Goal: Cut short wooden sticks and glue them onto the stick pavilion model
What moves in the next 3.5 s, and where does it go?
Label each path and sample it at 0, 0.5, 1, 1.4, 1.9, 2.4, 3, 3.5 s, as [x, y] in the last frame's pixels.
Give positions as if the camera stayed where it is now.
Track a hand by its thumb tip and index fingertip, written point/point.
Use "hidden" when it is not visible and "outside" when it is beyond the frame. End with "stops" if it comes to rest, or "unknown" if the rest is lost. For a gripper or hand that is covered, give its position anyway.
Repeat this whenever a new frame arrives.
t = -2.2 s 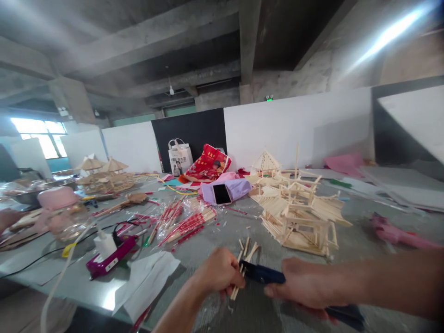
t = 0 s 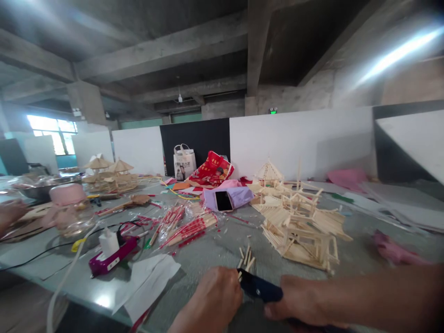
blue cutting pliers: [272, 293] [272, 281] [279, 270] [276, 277] [276, 273] stops
long wooden stick: [245, 255] [245, 252] [247, 248] stops
right hand: [275, 311]/[293, 326] [282, 301]/[291, 314] [298, 303]/[301, 304] [298, 313]/[309, 310] [291, 303]/[306, 302] unknown

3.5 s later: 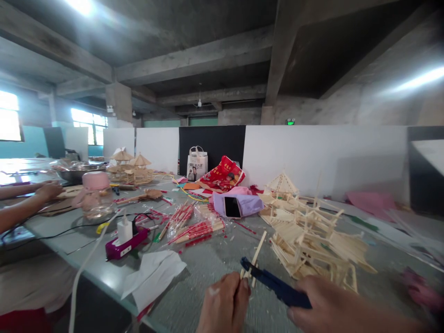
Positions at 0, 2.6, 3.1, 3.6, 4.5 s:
blue cutting pliers: [282, 290] [293, 296] [290, 294] [303, 280] [294, 274]
short wooden stick: [242, 276] hidden hidden [253, 298] [257, 273]
long wooden stick: [255, 257] hidden [269, 315] [289, 304] [264, 265]
left hand: [246, 280]/[249, 300] [283, 321]/outside unknown
right hand: [301, 326]/[307, 327] outside [278, 313]/[279, 322] [286, 296]/[286, 295] [276, 287]/[277, 291]

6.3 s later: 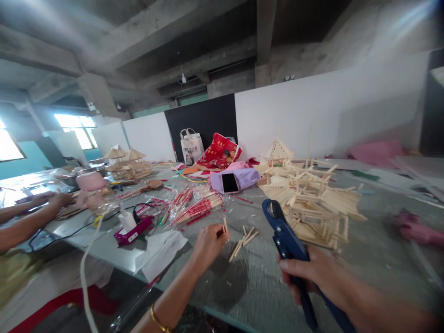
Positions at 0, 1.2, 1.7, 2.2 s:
blue cutting pliers: [291, 250] hidden [304, 276] [296, 264]
short wooden stick: [226, 228] [254, 269] [260, 271] [254, 263]
left hand: [228, 233]/[228, 240] [265, 279]/[259, 276] [269, 281]/[264, 280] [264, 268]/[257, 267]

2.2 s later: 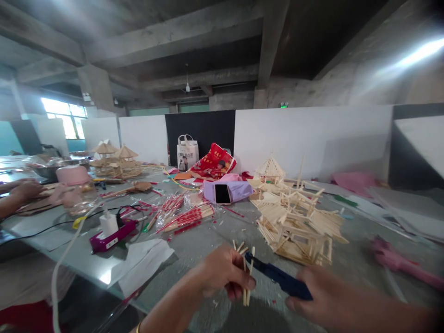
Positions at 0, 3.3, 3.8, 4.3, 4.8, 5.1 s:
blue cutting pliers: [286, 282] [274, 293] stops
left hand: [255, 284]/[247, 284] [239, 247]/[235, 244] [233, 244]/[232, 246] [228, 253]/[228, 257] [237, 240]/[234, 243] [240, 245]/[236, 250]

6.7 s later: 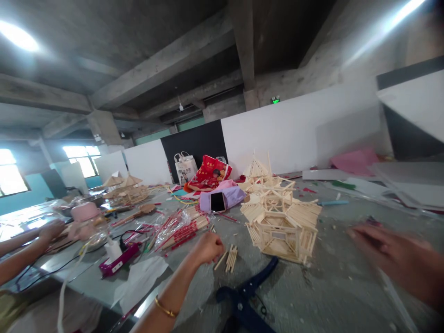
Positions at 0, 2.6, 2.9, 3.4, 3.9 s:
blue cutting pliers: [243, 299] hidden [184, 265] [189, 253] [189, 253]

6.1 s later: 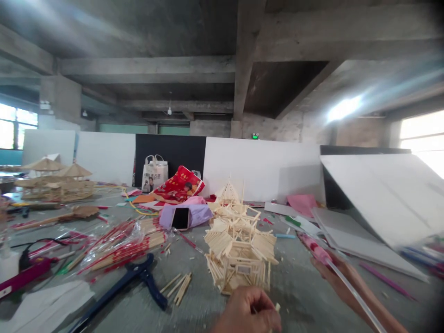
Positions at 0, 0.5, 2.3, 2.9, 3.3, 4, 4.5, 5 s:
pink glue gun: [319, 253] hidden hidden hidden [322, 267] [312, 274] [315, 278] [315, 278]
short wooden stick: [276, 314] [267, 300] [258, 283] [259, 285] [259, 284] [258, 287] [247, 273] hidden
left hand: [282, 316]/[275, 318] [274, 297]/[265, 295] [261, 284]/[257, 285] [262, 284]/[258, 284] [262, 277]/[257, 285] [258, 271]/[258, 285] [248, 264]/[248, 278] [225, 249]/[227, 258]

